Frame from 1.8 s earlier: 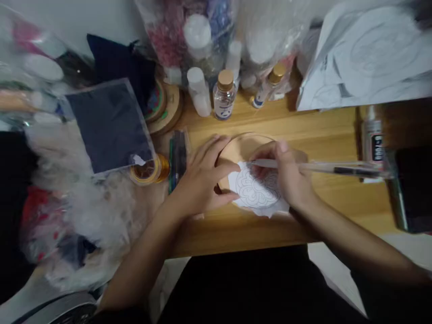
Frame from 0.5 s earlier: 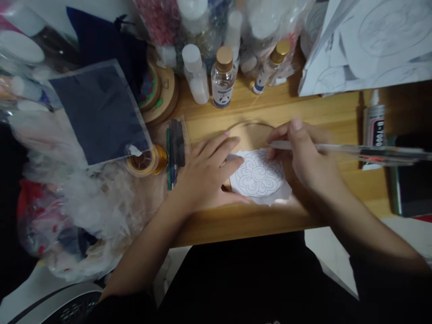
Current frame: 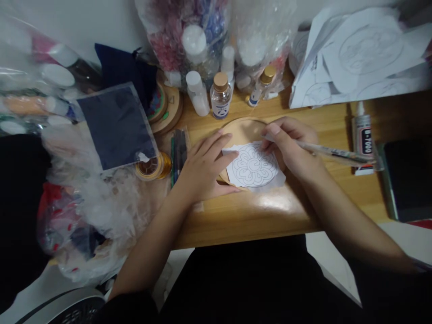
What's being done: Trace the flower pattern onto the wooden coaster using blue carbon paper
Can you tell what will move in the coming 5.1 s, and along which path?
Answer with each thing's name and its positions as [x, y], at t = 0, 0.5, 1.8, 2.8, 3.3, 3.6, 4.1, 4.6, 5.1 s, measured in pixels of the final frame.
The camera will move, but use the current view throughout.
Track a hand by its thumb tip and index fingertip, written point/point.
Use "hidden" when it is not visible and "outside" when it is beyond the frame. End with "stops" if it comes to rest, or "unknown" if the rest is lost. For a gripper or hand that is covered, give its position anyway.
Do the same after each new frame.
blue carbon paper: [117, 128] [117, 128] [127, 126] [280, 180] [295, 258] [289, 264] [303, 256] [296, 244] [302, 237]
clear plastic sleeve: [118, 129] [118, 129] [128, 128] [297, 192] [298, 264] [289, 270] [302, 258] [297, 244] [302, 238]
left hand: [238, 190]/[237, 155] [239, 175]/[236, 155] [96, 119]/[85, 124] [271, 217]/[297, 207] [289, 201]/[285, 217] [293, 202]/[292, 214] [288, 221]/[293, 226] [294, 210]/[287, 217] [286, 196]/[277, 207]
right hand: [268, 124]/[264, 138] [272, 126]/[262, 140] [313, 150]/[287, 144] [353, 182]/[299, 172] [296, 204]/[296, 200] [314, 221]/[314, 230] [308, 215]/[316, 220] [308, 205]/[320, 216] [311, 203]/[332, 217]

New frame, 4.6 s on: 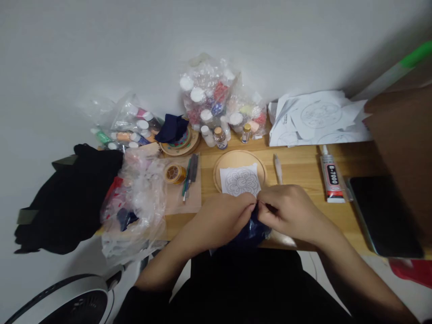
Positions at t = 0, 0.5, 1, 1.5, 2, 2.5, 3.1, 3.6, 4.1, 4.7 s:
blue carbon paper: [250, 230] [254, 226] [250, 237] [243, 232] [241, 230] [240, 225] [241, 224] [244, 220] [245, 216] [242, 213]
clear plastic sleeve: [251, 231] [255, 227] [252, 239] [243, 236] [242, 233] [243, 228] [242, 227] [246, 223] [246, 219] [243, 217]
left hand: [250, 207]/[250, 215] [249, 199]/[245, 208] [256, 199]/[253, 212] [253, 202]/[251, 206] [258, 195]/[254, 204] [253, 197]/[246, 196] [254, 190]/[248, 198] [250, 193]/[241, 196] [249, 187]/[239, 197] [247, 182]/[236, 193]
right hand: [261, 206]/[271, 216] [261, 204]/[273, 214] [266, 204]/[283, 214] [254, 206]/[270, 215] [260, 201]/[264, 210] [260, 192]/[266, 204] [259, 197]/[263, 203] [264, 195]/[272, 205] [259, 198]/[262, 203] [255, 196]/[263, 203]

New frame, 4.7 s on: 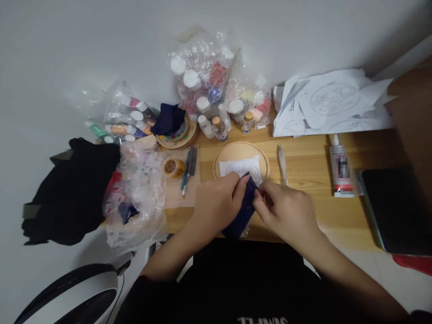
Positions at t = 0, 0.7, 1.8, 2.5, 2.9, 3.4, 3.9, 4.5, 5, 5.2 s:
blue carbon paper: [242, 209] [236, 199] [227, 201] [234, 206] [221, 202] [213, 193] [218, 190] [219, 187] [214, 195] [215, 205]
clear plastic sleeve: [242, 213] [237, 204] [229, 204] [236, 208] [222, 204] [214, 194] [218, 191] [219, 187] [215, 192] [215, 202]
left hand: [246, 178]/[236, 188] [237, 171]/[226, 183] [229, 170]/[221, 185] [234, 182]/[220, 196] [201, 180]/[205, 189] [195, 199]/[195, 193] unknown
right hand: [255, 191]/[263, 198] [250, 190]/[263, 197] [278, 190]/[279, 190] [254, 191]/[247, 193] [235, 203]/[237, 204] [227, 192]/[236, 193] [233, 189]/[241, 191] [232, 186]/[244, 187] [217, 197]/[231, 193] [208, 203]/[222, 197]

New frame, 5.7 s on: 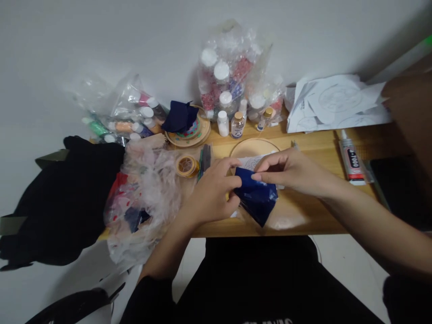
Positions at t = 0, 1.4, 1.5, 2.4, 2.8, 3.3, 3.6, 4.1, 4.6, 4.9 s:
blue carbon paper: [257, 195] [275, 198] [276, 203] [278, 162] [281, 160] [318, 168] [290, 161] [291, 165] [300, 172] [293, 171]
clear plastic sleeve: [259, 196] [276, 203] [276, 208] [282, 199] [275, 201] [275, 207] [241, 195] [196, 180] [188, 179] [188, 179]
left hand: [233, 192]/[240, 194] [252, 201]/[253, 200] [260, 207]/[259, 200] [270, 196]/[258, 195] [267, 196]/[259, 194] [256, 205]/[270, 201] unknown
right hand: [250, 181]/[256, 182] [263, 175]/[268, 176] [262, 179]/[266, 180] [280, 126]/[287, 134] [293, 119]/[301, 128] [415, 115]/[384, 114] [345, 101]/[344, 117] [318, 116]/[317, 129] [343, 124]/[337, 134] [327, 132]/[331, 135]

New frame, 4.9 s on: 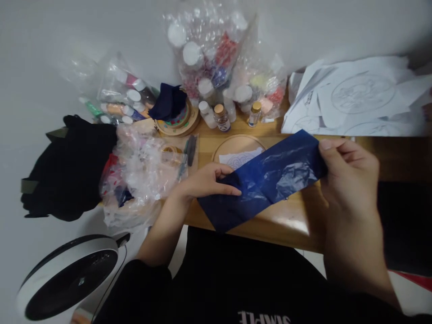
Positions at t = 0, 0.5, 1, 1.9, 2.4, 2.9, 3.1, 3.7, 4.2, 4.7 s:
white flower pattern paper: [238, 160] [238, 160] [239, 172] [226, 178] [224, 181] [225, 184] [225, 185] [229, 185] [234, 187] [238, 166]
blue carbon paper: [263, 181] [282, 200] [290, 196] [277, 189] [254, 196] [253, 198] [254, 198] [255, 197] [261, 196] [264, 169]
left hand: [240, 195]/[234, 189] [240, 188]/[241, 189] [223, 163]/[224, 156] [219, 190]/[220, 178] [216, 202]/[223, 178] [220, 185]/[221, 182] [220, 185]/[221, 182] [221, 186]/[222, 185] [224, 187]/[224, 180] [219, 168]/[216, 148]
right hand: [314, 142]/[321, 145] [337, 186]/[350, 174] [288, 178]/[293, 187] [271, 174]/[275, 177] [242, 182]/[252, 189] [242, 183]/[252, 188] [241, 183]/[250, 185] [243, 178]/[258, 189] [246, 177]/[261, 186] [249, 152]/[257, 158]

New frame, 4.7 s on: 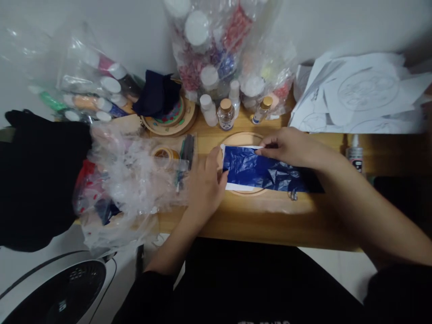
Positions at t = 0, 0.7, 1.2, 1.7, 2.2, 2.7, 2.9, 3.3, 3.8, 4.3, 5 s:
left hand: [223, 171]/[219, 149] [255, 185]/[259, 178] [254, 188]/[259, 179] [264, 194]/[259, 179] [261, 183]/[258, 173] [236, 168]/[257, 169] [247, 177]/[254, 175] [233, 170]/[234, 159] [221, 175]/[225, 157] stops
right hand: [256, 152]/[263, 158] [263, 152]/[264, 152] [263, 152]/[264, 151] [263, 150]/[264, 147] [323, 161]/[330, 159] [323, 162]/[323, 155] [276, 181]/[272, 165] [276, 178]/[265, 163] [263, 177]/[265, 162] [259, 180]/[264, 162] [259, 180]/[264, 162]

